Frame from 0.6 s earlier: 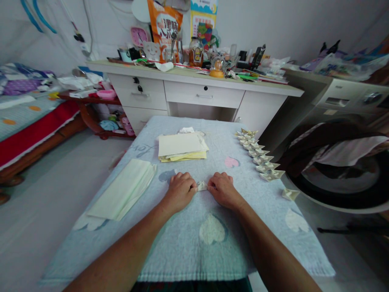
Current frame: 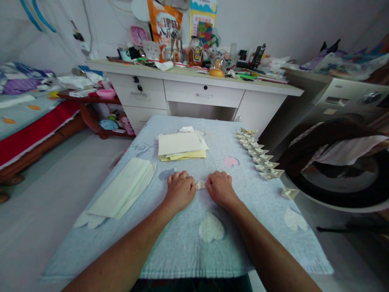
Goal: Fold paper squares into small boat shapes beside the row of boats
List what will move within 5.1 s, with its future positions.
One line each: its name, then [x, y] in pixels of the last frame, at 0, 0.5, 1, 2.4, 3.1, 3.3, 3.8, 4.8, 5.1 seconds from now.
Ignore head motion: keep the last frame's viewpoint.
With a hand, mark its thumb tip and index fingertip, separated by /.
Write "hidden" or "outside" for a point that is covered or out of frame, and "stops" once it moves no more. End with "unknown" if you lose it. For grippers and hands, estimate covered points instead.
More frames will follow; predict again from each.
left hand: [195, 185]/[194, 189] [196, 186]/[194, 190] [194, 182]/[192, 185] [197, 187]/[195, 184] [199, 188]/[201, 186] [199, 184]/[199, 179] [200, 182]/[199, 182] stops

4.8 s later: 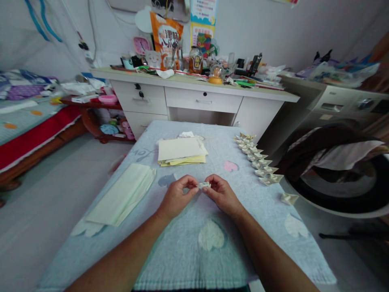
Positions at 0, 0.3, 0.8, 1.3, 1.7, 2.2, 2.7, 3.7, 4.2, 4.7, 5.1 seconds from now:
small folded cream paper: [204, 186] [204, 187] [203, 188] [202, 188] [202, 189] [202, 188] [201, 190] [201, 192] [199, 194] [204, 187] [203, 184]
left hand: [198, 188]/[197, 186] [197, 188]/[196, 189] [196, 189]/[195, 192] [197, 188]/[194, 180] [198, 189]/[196, 183] [200, 188]/[197, 188] [201, 190]/[199, 191] [201, 190]/[198, 193] [200, 189]/[198, 195] [201, 193]/[205, 187] [199, 189]/[200, 181]
right hand: [202, 189]/[206, 186] [203, 189]/[205, 186] [202, 191]/[205, 188] [201, 190]/[205, 189] [201, 191]/[205, 189] [200, 192]/[204, 193] [200, 192]/[203, 197] [200, 192]/[204, 199] [199, 192]/[204, 201] [203, 189]/[207, 194] [202, 188]/[206, 186]

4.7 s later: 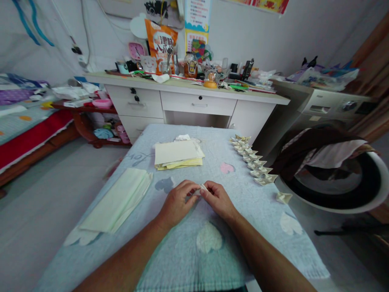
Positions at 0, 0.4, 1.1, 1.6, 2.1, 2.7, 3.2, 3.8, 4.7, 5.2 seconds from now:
small folded cream paper: [201, 190] [199, 187] [199, 187] [196, 189] [196, 188] [197, 191] [197, 193] stops
left hand: [198, 195]/[202, 190] [196, 192]/[197, 183] [196, 193]/[198, 185] [195, 191]/[195, 184] [198, 192]/[195, 185] [201, 195]/[197, 193] [201, 196]/[196, 195] [203, 199]/[195, 195] [195, 196]/[197, 192] [194, 199]/[197, 195]
right hand: [199, 191]/[204, 196] [199, 190]/[202, 189] [200, 191]/[201, 186] [203, 195]/[195, 189] [202, 191]/[201, 183] [198, 193]/[201, 194] [198, 193]/[201, 195] [197, 193]/[200, 197] [201, 192]/[201, 193] [204, 201]/[198, 191]

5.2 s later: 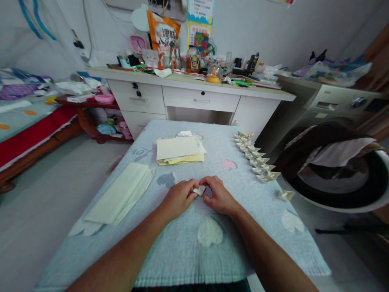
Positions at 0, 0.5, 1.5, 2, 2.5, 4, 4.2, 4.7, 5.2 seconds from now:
right hand: [205, 197]/[199, 187] [202, 197]/[198, 190] [199, 195]/[196, 194] [200, 196]/[197, 193] [199, 191]/[197, 192] [198, 188]/[200, 190] stops

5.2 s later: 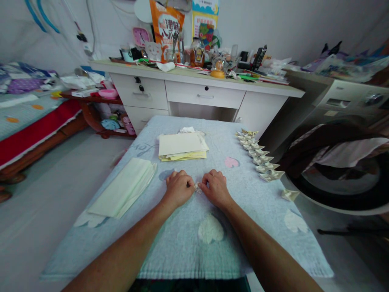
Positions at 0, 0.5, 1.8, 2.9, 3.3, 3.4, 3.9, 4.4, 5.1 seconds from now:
left hand: [193, 185]/[193, 189] [193, 185]/[192, 187] [194, 185]/[200, 184] [197, 186]/[200, 185] [196, 185]/[200, 186] [196, 185]/[200, 186] [197, 186]/[199, 185] [196, 186]/[200, 185] [197, 186]/[198, 183]
right hand: [199, 184]/[203, 185] [197, 184]/[203, 181] [203, 184]/[203, 178] [205, 183]/[205, 178] [205, 184]/[204, 178] [204, 183]/[204, 178] [200, 184]/[203, 176] [208, 181]/[205, 177] [201, 187]/[202, 184]

